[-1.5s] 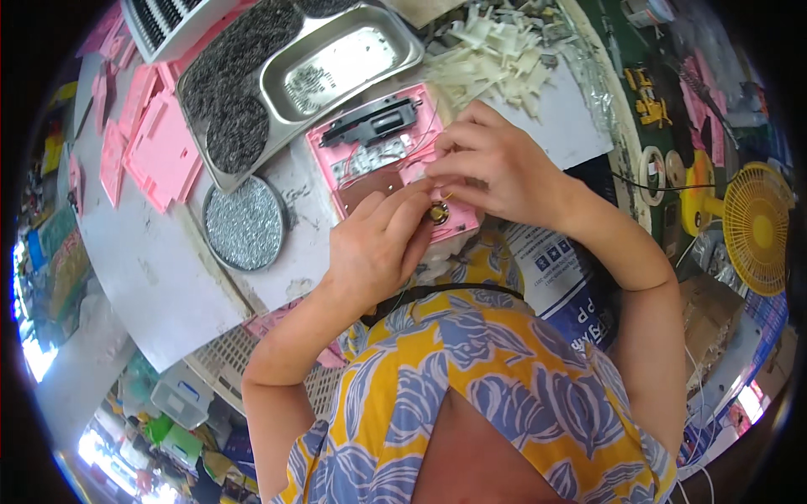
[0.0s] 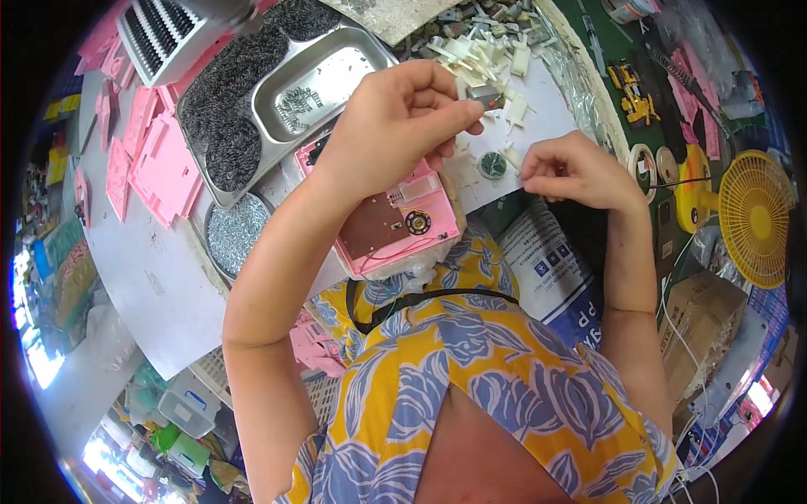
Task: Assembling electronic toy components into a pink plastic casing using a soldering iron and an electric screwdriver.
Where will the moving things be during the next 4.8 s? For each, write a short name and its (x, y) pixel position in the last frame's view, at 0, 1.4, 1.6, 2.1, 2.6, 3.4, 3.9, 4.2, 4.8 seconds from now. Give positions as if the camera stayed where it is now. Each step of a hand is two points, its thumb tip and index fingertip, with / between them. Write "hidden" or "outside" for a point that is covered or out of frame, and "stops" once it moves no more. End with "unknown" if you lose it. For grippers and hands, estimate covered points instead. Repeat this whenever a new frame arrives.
small silver motor: (483, 94) (540, 117) (555, 123) (501, 159) (517, 148) (456, 208) (436, 221) (430, 230) (448, 203)
small dark gear: hidden hidden hidden hidden (426, 235) (436, 223) (418, 227) (412, 230) (428, 198)
left hand: (478, 109)/(468, 110) outside outside (401, 127)/(403, 105) (414, 236)/(418, 223) (433, 232)/(417, 204) (408, 232)/(400, 218) (402, 238)/(394, 223) (395, 165)/(387, 158)
right hand: (530, 175)/(529, 171) (531, 135)/(525, 91) (550, 145)/(542, 102) (508, 174)/(491, 141) (513, 172)/(497, 133) (450, 231)/(437, 175) (438, 238)/(424, 203) (433, 247)/(415, 215) (451, 216)/(447, 190)

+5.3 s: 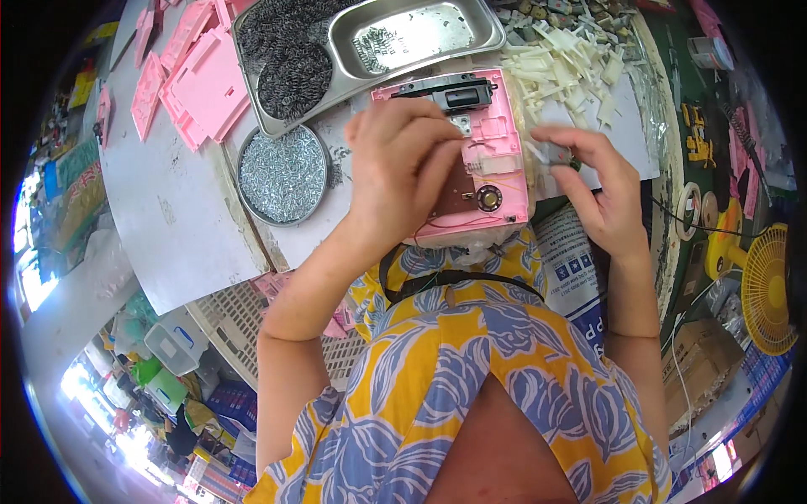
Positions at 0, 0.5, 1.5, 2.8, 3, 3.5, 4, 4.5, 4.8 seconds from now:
small silver motor: (555, 152) (498, 124) hidden (498, 124) stops
black-handled soldering iron: (755, 157) (755, 157) hidden (728, 198) (617, 187) (580, 181) (569, 191) (605, 180) (613, 177)
thin red wire: (472, 141) (446, 123) (505, 142) hidden hidden (505, 130) (505, 131) hidden hidden
left hand: (454, 143)/(452, 138) (436, 127)/(437, 121) (416, 147)/(402, 125) (488, 136)/(484, 126) (490, 138)/(487, 127) (492, 140)/(489, 132) stops
right hand: (549, 168)/(548, 136) (508, 134)/(505, 109) (489, 148)/(488, 138) (742, 222)/(735, 208) (631, 202)/(637, 188) (583, 203)/(594, 186) (570, 209)/(584, 198) (602, 202)/(622, 184) (609, 204)/(628, 187)

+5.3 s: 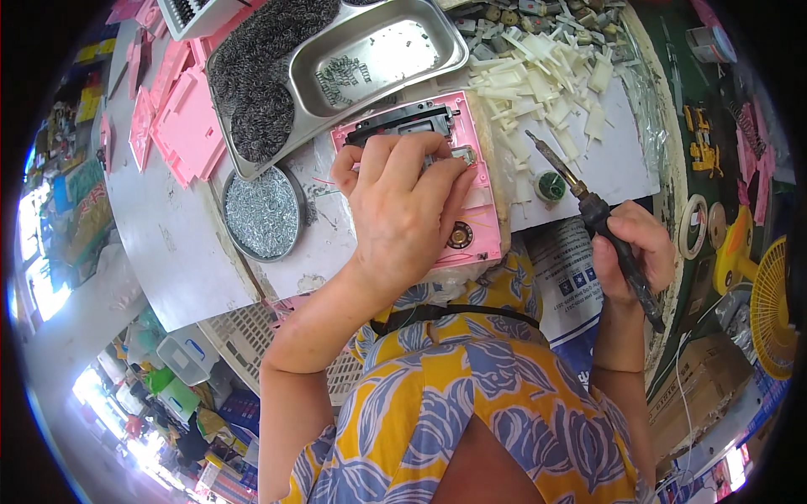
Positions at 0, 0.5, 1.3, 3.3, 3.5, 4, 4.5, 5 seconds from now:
black-handled soldering iron: (594, 210) (556, 210) (559, 210) (552, 163) (536, 186) (510, 191) (503, 188) (500, 186)
thin red wire: hidden hidden hidden (431, 149) (428, 145) (417, 143) stops
left hand: (458, 174)/(458, 168) (460, 164)/(452, 162) (457, 162)/(455, 160) (412, 163)/(401, 161) (411, 160)/(402, 158) (406, 155)/(395, 157) (413, 160)/(398, 161) (415, 158)/(399, 161)
right hand: (591, 233)/(614, 218) (555, 234)/(572, 217) (558, 231)/(575, 217) (547, 191)/(573, 154) (543, 214)/(561, 177) (512, 216)/(522, 184) (507, 214)/(513, 188) (506, 208)/(509, 183)

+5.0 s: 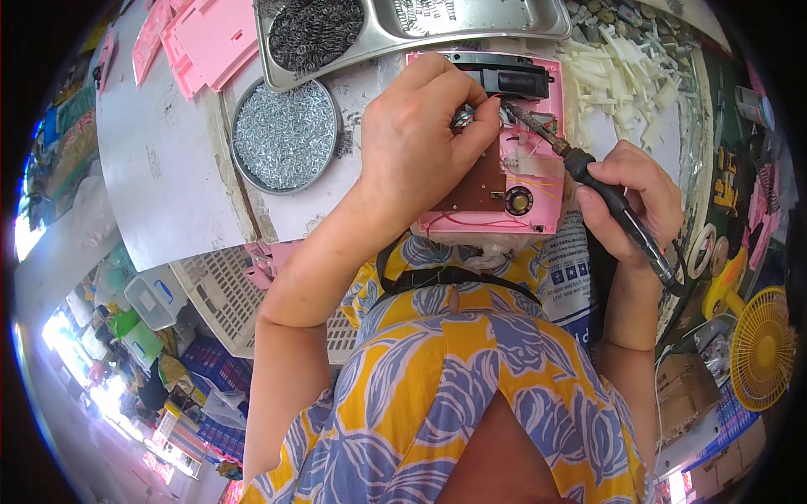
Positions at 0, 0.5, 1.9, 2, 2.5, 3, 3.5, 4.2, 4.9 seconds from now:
black-handled soldering iron: (580, 164) (580, 158) (647, 166) (632, 149) (619, 171) (644, 264) (622, 257) (619, 257) (634, 266)
left hand: (492, 109)/(475, 107) (486, 101)/(474, 101) (521, 183)/(521, 172) (519, 180)/(515, 172) (519, 180)/(517, 170) (516, 189)/(518, 179) (518, 186)/(521, 175) (520, 186)/(522, 177) (507, 193)/(523, 189)
right hand: (577, 186)/(593, 163) (576, 184)/(594, 159) (577, 191)/(606, 160) (554, 178)/(586, 141) (544, 186)/(573, 157) (632, 286)/(646, 257) (610, 273)/(619, 250) (610, 272)/(619, 248) (625, 287)/(636, 258)

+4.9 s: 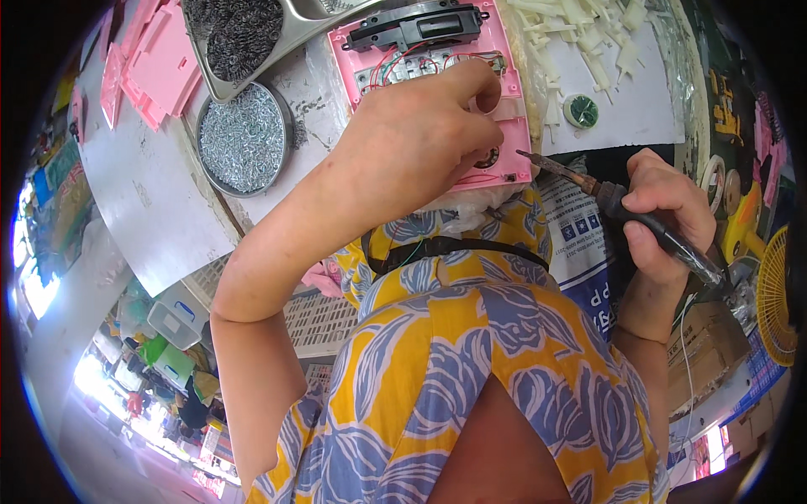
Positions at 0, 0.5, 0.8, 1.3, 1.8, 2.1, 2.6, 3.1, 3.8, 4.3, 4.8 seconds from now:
black-handled soldering iron: (612, 199) (610, 199) (602, 202) (586, 197) (603, 211) (752, 229) hidden hidden hidden hidden hidden
left hand: (472, 147)/(487, 139) (470, 150)/(486, 144) (471, 154)/(479, 146) (474, 161)/(478, 156) (473, 161)/(471, 157) (463, 160)/(463, 153) (469, 159)/(470, 149) (416, 93)/(413, 65) (460, 98)/(466, 69) (442, 89)/(456, 74) (411, 96)/(433, 79)
right hand: (624, 233)/(632, 197) (624, 233)/(632, 197) (616, 237)/(623, 200) (602, 227)/(606, 197) (621, 242)/(628, 205) (764, 245)/(764, 226) unknown

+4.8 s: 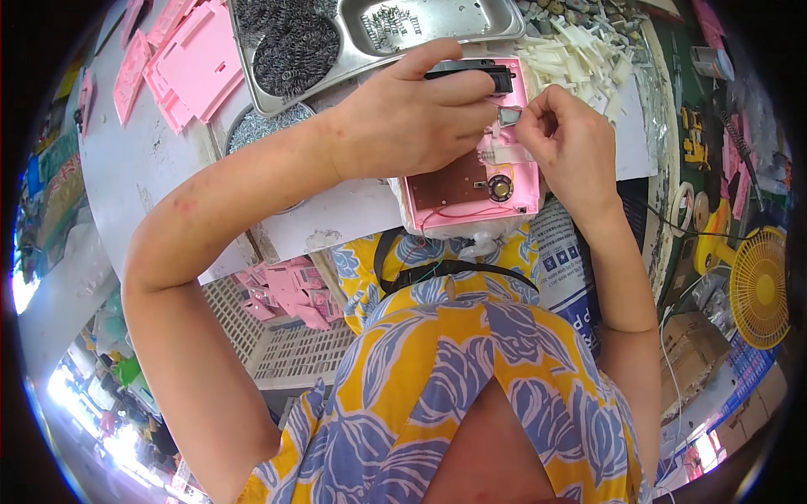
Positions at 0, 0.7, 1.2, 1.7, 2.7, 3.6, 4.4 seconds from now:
left hand: (442, 137)/(462, 124) (483, 169)/(515, 120) (471, 161)/(501, 129) (436, 156)/(470, 132) (417, 167)/(463, 133) (436, 181)/(484, 135) (457, 153)/(404, 71)
right hand: (523, 119)/(535, 118) (537, 130)/(535, 126) (530, 115)/(529, 120) (516, 121)/(526, 127) unknown

